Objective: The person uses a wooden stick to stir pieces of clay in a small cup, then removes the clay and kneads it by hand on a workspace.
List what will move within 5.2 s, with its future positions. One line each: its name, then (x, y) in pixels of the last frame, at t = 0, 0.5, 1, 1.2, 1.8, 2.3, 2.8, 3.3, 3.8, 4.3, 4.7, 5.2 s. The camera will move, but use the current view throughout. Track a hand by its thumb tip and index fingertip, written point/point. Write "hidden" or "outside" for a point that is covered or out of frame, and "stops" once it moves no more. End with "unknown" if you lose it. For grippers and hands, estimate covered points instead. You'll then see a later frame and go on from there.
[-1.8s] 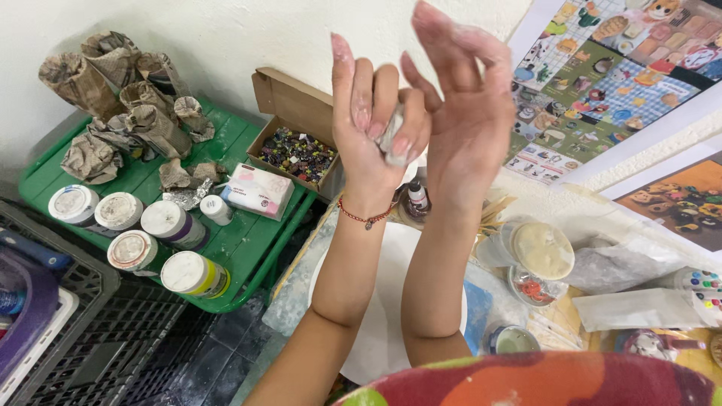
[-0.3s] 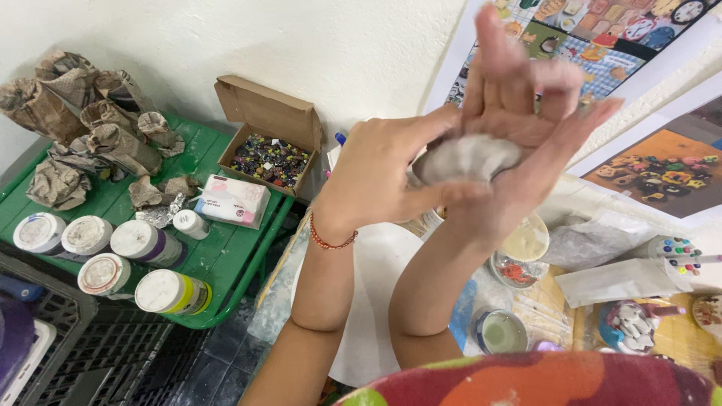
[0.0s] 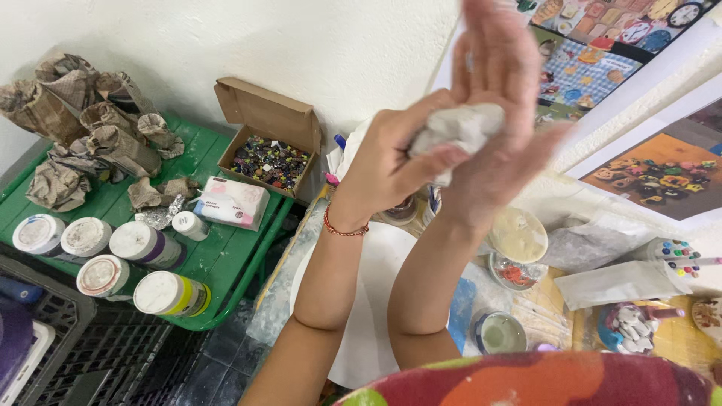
lump of gray clay: (455, 135) (448, 119) (457, 112) (465, 100) (473, 112) (446, 93) (444, 86) (435, 90) (434, 100) (394, 109) (354, 127) (431, 73)
left hand: (466, 153)/(466, 123) (421, 115)/(442, 92) (426, 105)/(438, 101) (438, 115)/(452, 74) (429, 118)/(463, 72) (462, 112)/(460, 86) (450, 109)/(463, 81) (438, 93)/(459, 86) (428, 126)/(425, 35) (338, 69)/(422, 103) (312, 68)/(352, 130) (397, 79)/(428, 61)
right hand: (596, 128)/(505, 15) (462, 109)/(424, 74) (473, 109)/(428, 79) (496, 93)/(454, 54) (558, 130)/(471, 89) (545, 135)/(542, 30) (462, 121)/(437, 117) (465, 94)/(437, 94) (480, 101)/(446, 75) (398, 151)/(411, 68) (548, 133)/(460, 96) (485, 83)/(475, 6)

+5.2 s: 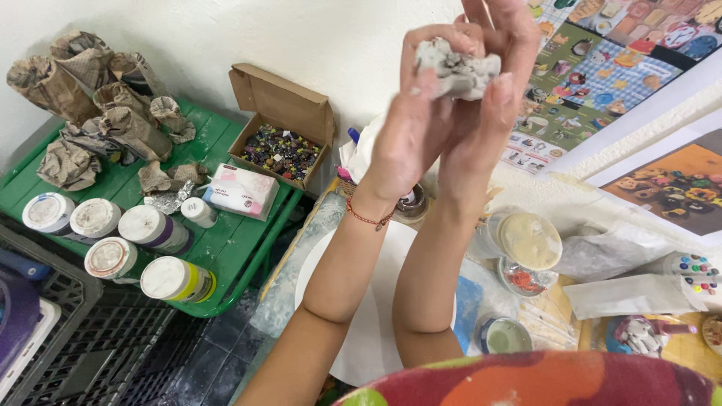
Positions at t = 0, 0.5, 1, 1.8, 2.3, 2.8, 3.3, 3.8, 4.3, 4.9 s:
lump of gray clay: (456, 70) (466, 74) (467, 81) (541, 117) (494, 113) (522, 92) (548, 81) (511, 99) (520, 123) (514, 123)
left hand: (421, 76)/(453, 58) (455, 74)/(478, 52) (477, 90)/(443, 21) (494, 146)/(492, 55) (472, 93)/(409, 7) (483, 85)/(403, 14) (495, 100)/(414, 6) (495, 140)/(486, 34) (505, 156)/(499, 38) (485, 151)/(462, 23)
right hand: (512, 82)/(502, 3) (646, 102)/outside (518, 72)/(485, 39) (603, 84)/(543, 108) (574, 98)/(516, 97) (573, 79)/(519, 74) (609, 94)/(549, 69) (585, 73)/(505, 91) (603, 85)/(515, 108) (599, 97)/(510, 108)

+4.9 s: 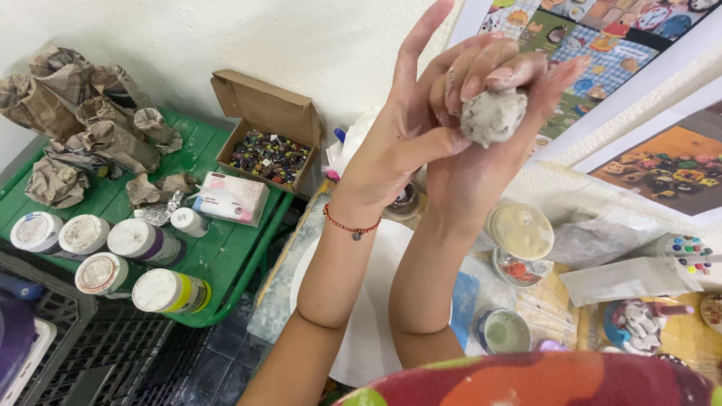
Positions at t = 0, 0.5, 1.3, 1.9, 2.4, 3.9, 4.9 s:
lump of gray clay: (492, 116) (485, 123) (497, 96) (504, 60) (507, 76) (420, 75) (350, 115)
left hand: (464, 146)/(435, 16) (459, 149)/(411, 28) (476, 155)/(426, 41) (482, 122)/(433, 6) (398, 50)/(396, 15) (386, 48)/(450, 26) (209, 175)/(326, 60)
right hand: (575, 86)/(487, 102) (536, 63)/(472, 115) (535, 64)/(497, 61) (548, 70)/(496, 31) (537, 63)/(558, 5) (451, 91)/(427, 68) (327, 173)/(357, 48)

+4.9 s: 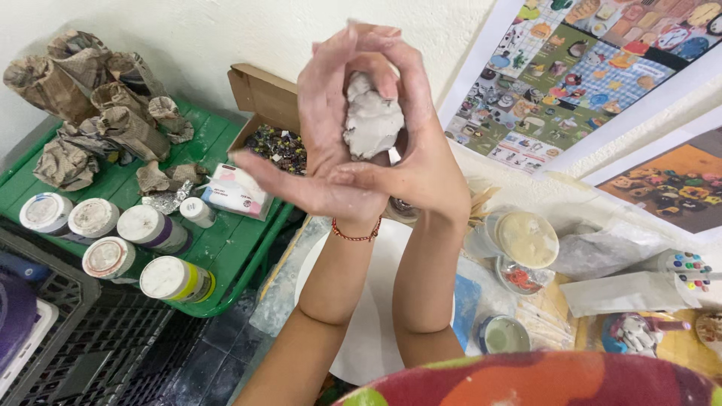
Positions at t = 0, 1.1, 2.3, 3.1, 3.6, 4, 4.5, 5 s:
lump of gray clay: (371, 116) (403, 95) (452, 88) (483, 83) (460, 82) (415, 83) (451, 112) (460, 109)
left hand: (230, 168)/(355, 61) (330, 97)/(331, 23) (373, 114)/(369, 27) (408, 119)/(387, 32) (412, 90)/(381, 15) (376, 69)/(396, 67) (399, 72)/(403, 125) (466, 130)/(456, 110)
right hand: (343, 172)/(381, 51) (410, 119)/(391, 29) (477, 79)/(468, 34) (558, 74)/(508, 83) (440, 97)/(483, 54) (395, 109)/(433, 45) (441, 107)/(440, 121) (488, 105)/(462, 102)

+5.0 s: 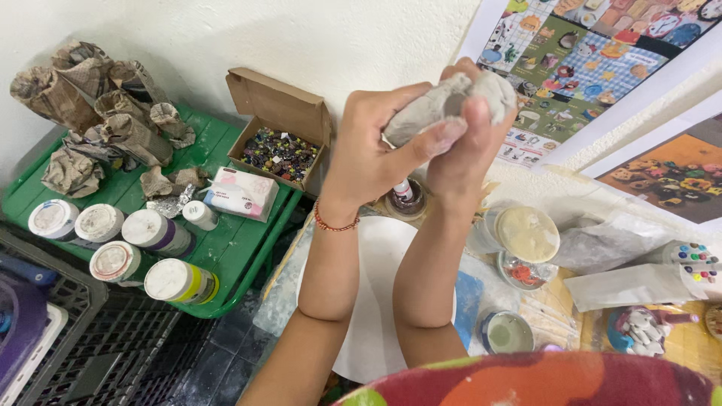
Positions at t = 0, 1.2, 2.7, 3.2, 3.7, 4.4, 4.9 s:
lump of gray clay: (449, 107) (486, 121) (419, 77) (455, 80) (441, 84) (480, 88) (413, 76)
left hand: (454, 127)/(445, 108) (470, 147)/(473, 119) (366, 48)/(435, 45) (454, 77)/(480, 60) (436, 90)/(466, 52) (420, 70)/(410, 21) (469, 72)/(423, 51)
right hand: (476, 102)/(452, 100) (566, 127)/(483, 76) (445, 104)/(417, 29) (525, 97)/(520, 29) (457, 111)/(470, 62) (464, 68)/(461, 70) (494, 85)/(496, 22)

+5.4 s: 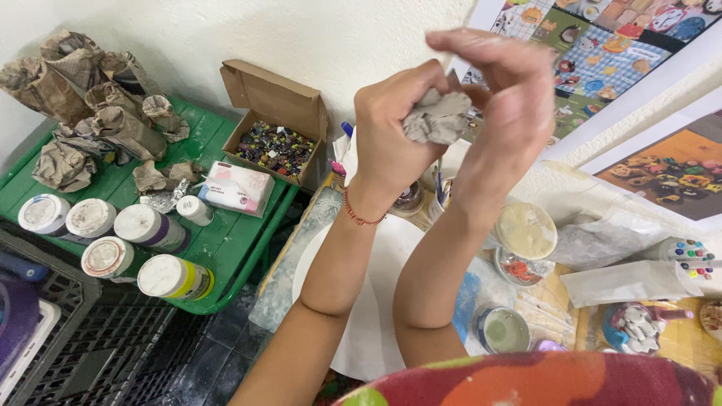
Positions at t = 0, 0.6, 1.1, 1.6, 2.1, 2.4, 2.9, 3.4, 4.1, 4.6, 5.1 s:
lump of gray clay: (437, 116) (478, 80) (488, 67) (473, 55) (458, 87) (448, 79) (453, 89) (435, 83) (416, 53) (418, 82) (417, 101)
left hand: (461, 113)/(440, 100) (452, 137)/(464, 62) (475, 97)/(469, 62) (443, 97)/(453, 43) (451, 111)/(451, 69) (438, 93)/(462, 48) (437, 80)/(442, 18) (418, 77)/(443, 18) (405, 52)/(420, 20) (384, 52)/(441, 57) (393, 53)/(425, 107)
right hand: (514, 99)/(472, 48) (508, 85)/(509, 51) (513, 113)/(554, 57) (489, 100)/(475, 76) (464, 112)/(488, 48) (449, 108)/(434, 85) (474, 82)/(446, 77) (462, 85)/(437, 60) (535, 53)/(489, 45) (547, 55)/(486, 57) (536, 55)/(488, 74)

